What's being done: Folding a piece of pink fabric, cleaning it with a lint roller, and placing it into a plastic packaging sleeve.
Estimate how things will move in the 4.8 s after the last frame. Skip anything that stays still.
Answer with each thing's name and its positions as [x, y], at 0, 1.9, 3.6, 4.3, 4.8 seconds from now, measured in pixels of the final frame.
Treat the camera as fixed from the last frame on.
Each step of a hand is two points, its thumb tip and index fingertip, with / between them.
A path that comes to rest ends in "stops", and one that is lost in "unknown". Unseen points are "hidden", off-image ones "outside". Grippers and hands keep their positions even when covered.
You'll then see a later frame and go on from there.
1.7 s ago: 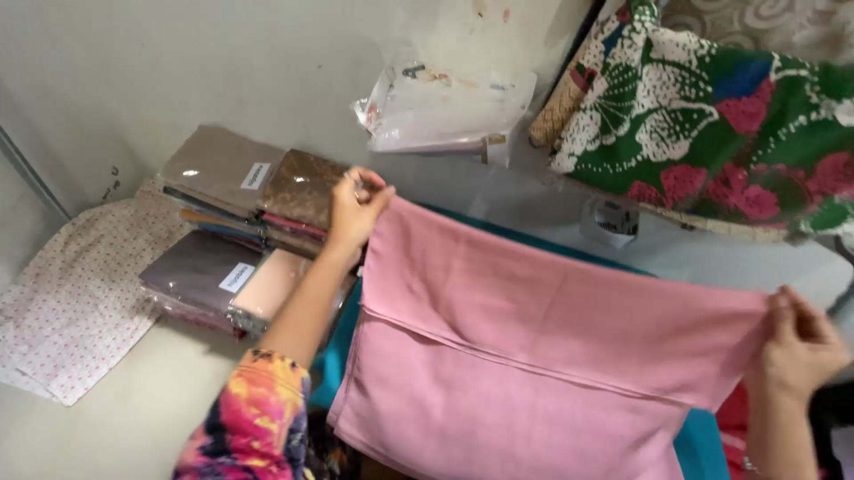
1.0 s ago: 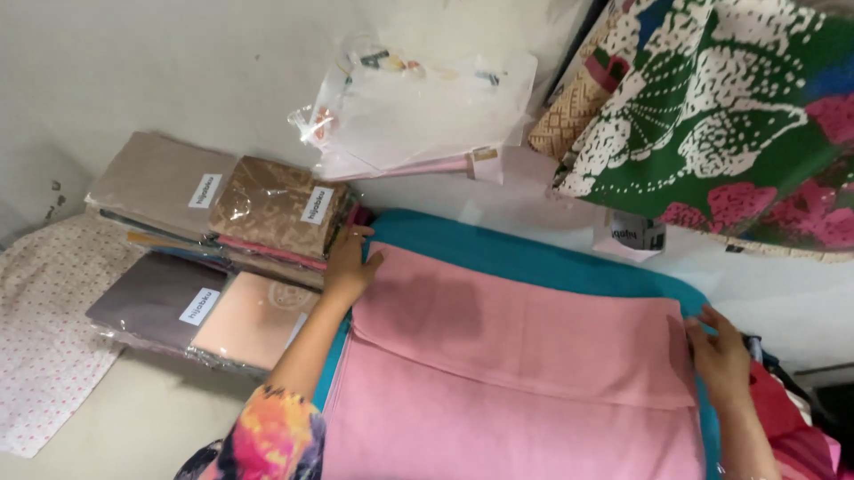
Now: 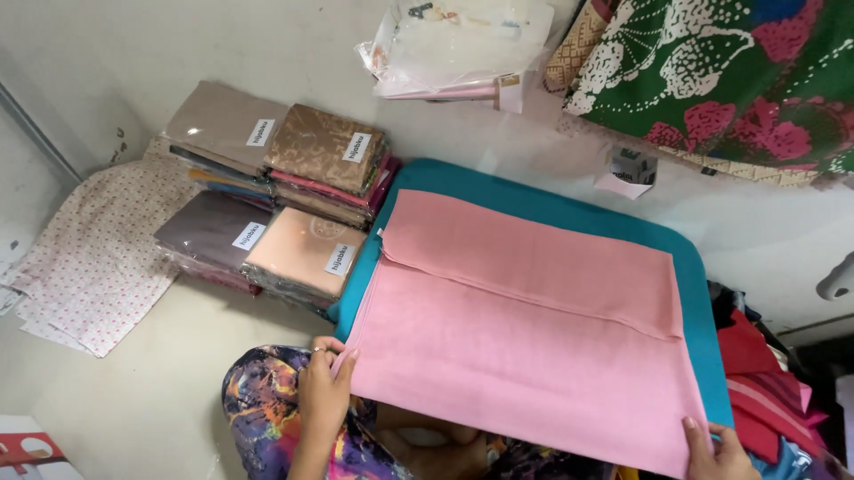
left hand: [354, 352]/[341, 356] [379, 382]/[389, 359] [356, 353]/[365, 338] [400, 258]/[408, 251] [385, 295]/[398, 278]
right hand: [689, 419]/[701, 433] [713, 462]/[709, 415] unknown

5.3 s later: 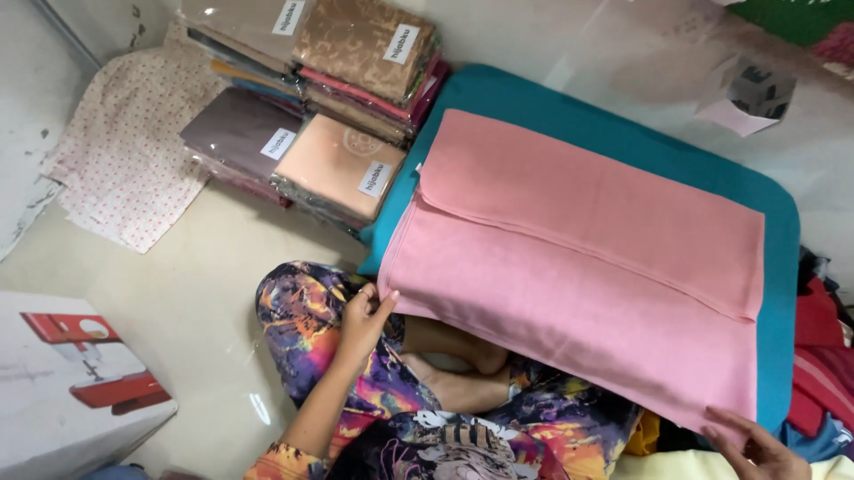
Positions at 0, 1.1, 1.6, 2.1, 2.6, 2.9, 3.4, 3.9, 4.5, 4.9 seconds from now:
pink fabric: [580, 267] [588, 213] [588, 214] [604, 218] [649, 296] [588, 280] stops
left hand: [395, 294]/[386, 304] [450, 117]/[443, 111] [442, 138]/[470, 98] [468, 136]/[464, 131] [451, 179]/[440, 186] [459, 186]/[455, 184] [462, 199]/[446, 185] [436, 252]/[413, 199] [537, 259]/[545, 229] [477, 230]/[474, 190]
right hand: [712, 434]/[714, 411] [758, 219]/[754, 247] [760, 215]/[757, 215] [792, 222]/[785, 224] outside [779, 251]/[772, 251] [770, 296]/[772, 311] [791, 299]/[794, 311] [525, 284]/[538, 239] [783, 294]/[785, 274]

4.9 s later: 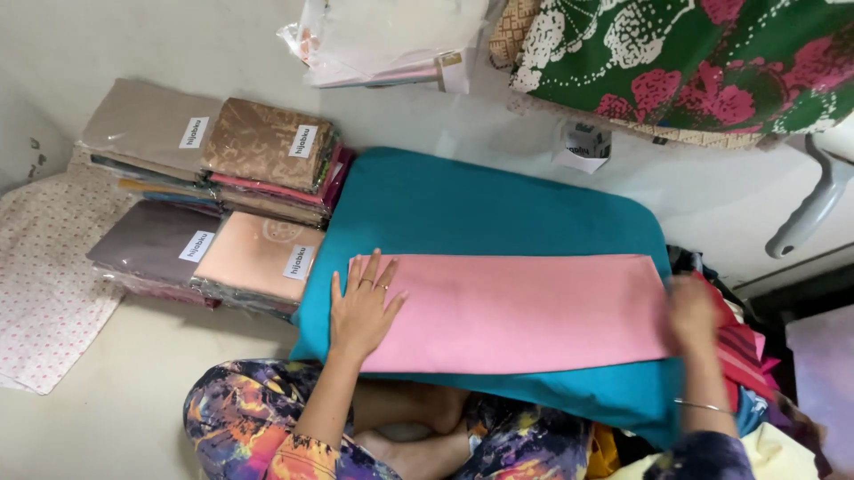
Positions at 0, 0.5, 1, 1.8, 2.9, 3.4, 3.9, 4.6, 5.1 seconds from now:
lint roller with gray handle: [825, 187] [545, 276] [358, 335] [446, 342] [647, 279] [614, 352] [423, 303] [666, 353] outside
left hand: [406, 295]/[395, 259] [394, 284]/[390, 255] [376, 286]/[368, 244] [408, 296]/[389, 257] [405, 295]/[387, 258] [409, 293]/[391, 257] [390, 286]/[389, 256] [395, 292]/[386, 259] [392, 293]/[382, 259]
right hand: [676, 293]/[672, 276] [814, 217]/[798, 221] [441, 367]/[432, 325] [494, 370]/[501, 327] [632, 314]/[641, 282] [630, 387]/[647, 350] [449, 344]/[446, 301] [667, 396]/[678, 355] [853, 185]/outside

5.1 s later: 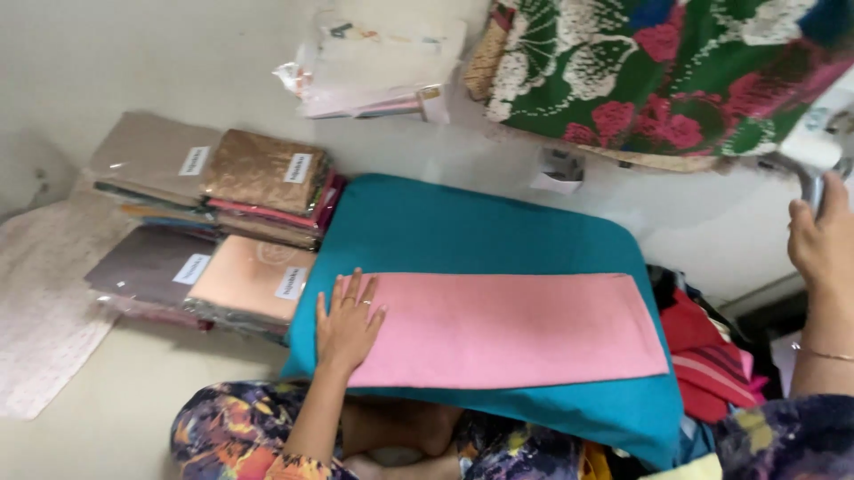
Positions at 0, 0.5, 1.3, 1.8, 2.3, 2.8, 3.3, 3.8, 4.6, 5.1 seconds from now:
pink fabric: [496, 331] [498, 334] [508, 266] [478, 319] [483, 312] stops
lint roller with gray handle: [809, 167] [758, 237] [758, 237] [767, 219] [623, 229] [389, 323] [481, 313] [586, 300] [617, 346] [595, 280]
left hand: [384, 310]/[375, 278] [362, 289]/[360, 283] [326, 278]/[322, 278] [388, 311]/[380, 301] [372, 295]/[366, 265] [376, 292]/[377, 262] [408, 322]/[386, 277] stops
right hand: [801, 202]/[817, 172] [632, 285]/[623, 251] [699, 307]/[702, 305] [765, 237]/[762, 246] [648, 271]/[660, 237] [440, 355]/[430, 314] [521, 345]/[520, 313] [597, 335]/[605, 310] [621, 409]/[632, 376] [597, 315]/[600, 294]

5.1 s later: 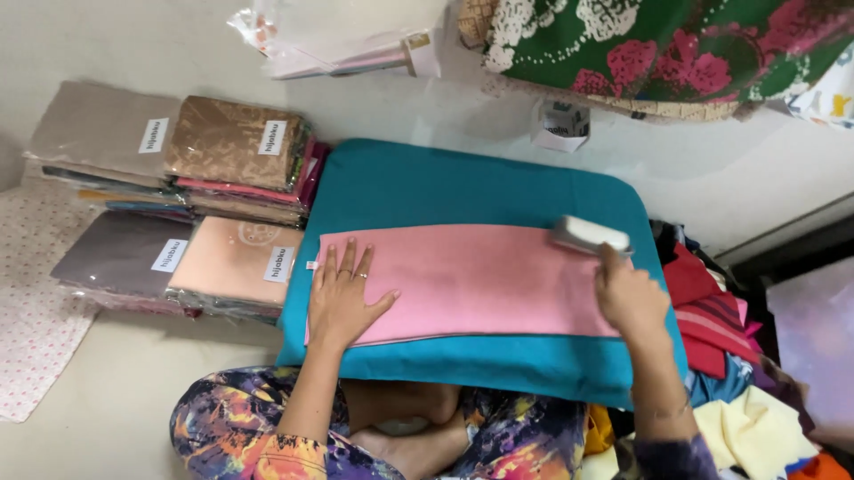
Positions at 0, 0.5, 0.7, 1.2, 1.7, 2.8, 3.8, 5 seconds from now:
lint roller with gray handle: [598, 245] [380, 254] [410, 319] [518, 324] [615, 293] [389, 252] [627, 258] [785, 145]
left hand: [397, 293]/[371, 246] [347, 266]/[329, 227] [365, 267]/[352, 230] [397, 286]/[369, 239] [395, 289]/[367, 240] [365, 264]/[344, 231] [398, 291]/[363, 241] [489, 319]/[490, 316]
right hand: [593, 273]/[596, 251] [405, 296]/[387, 256] [444, 367]/[423, 316] [525, 371]/[528, 322] [604, 333]/[615, 296] [417, 300]/[400, 257] [617, 298]/[627, 267] [773, 155]/[785, 175]

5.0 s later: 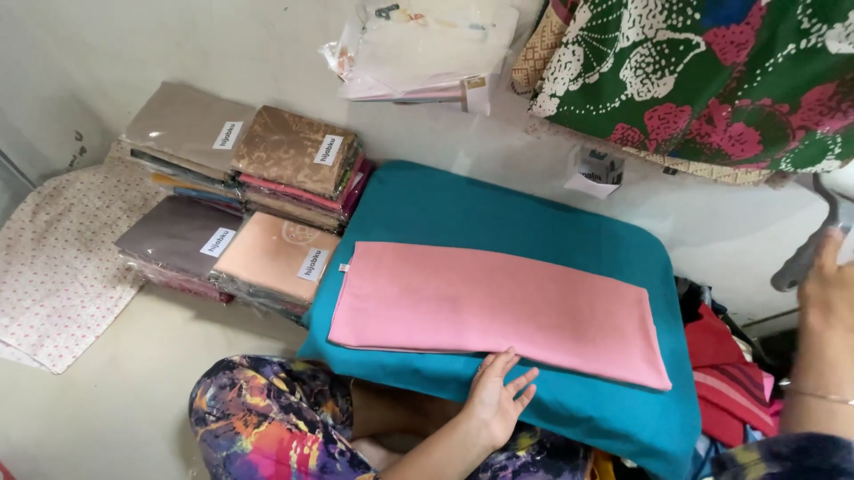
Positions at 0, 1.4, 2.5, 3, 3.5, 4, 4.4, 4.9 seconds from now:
pink fabric: [496, 307] [583, 314] [489, 318] stops
lint roller with gray handle: [827, 220] [811, 270] stops
left hand: [509, 349]/[509, 347] [497, 232]/[484, 195] [453, 382]/[449, 363] [444, 372]/[453, 355] [455, 299]/[454, 278] [442, 299]/[439, 269] [459, 364]/[471, 340] [457, 391]/[459, 379]
right hand: [815, 229]/[827, 251] [668, 253]/[654, 221] [558, 366]/[544, 344] [518, 284]/[518, 263] [500, 293]/[488, 287] [518, 278]/[514, 257] [534, 347]/[523, 324] [560, 390]/[546, 352]

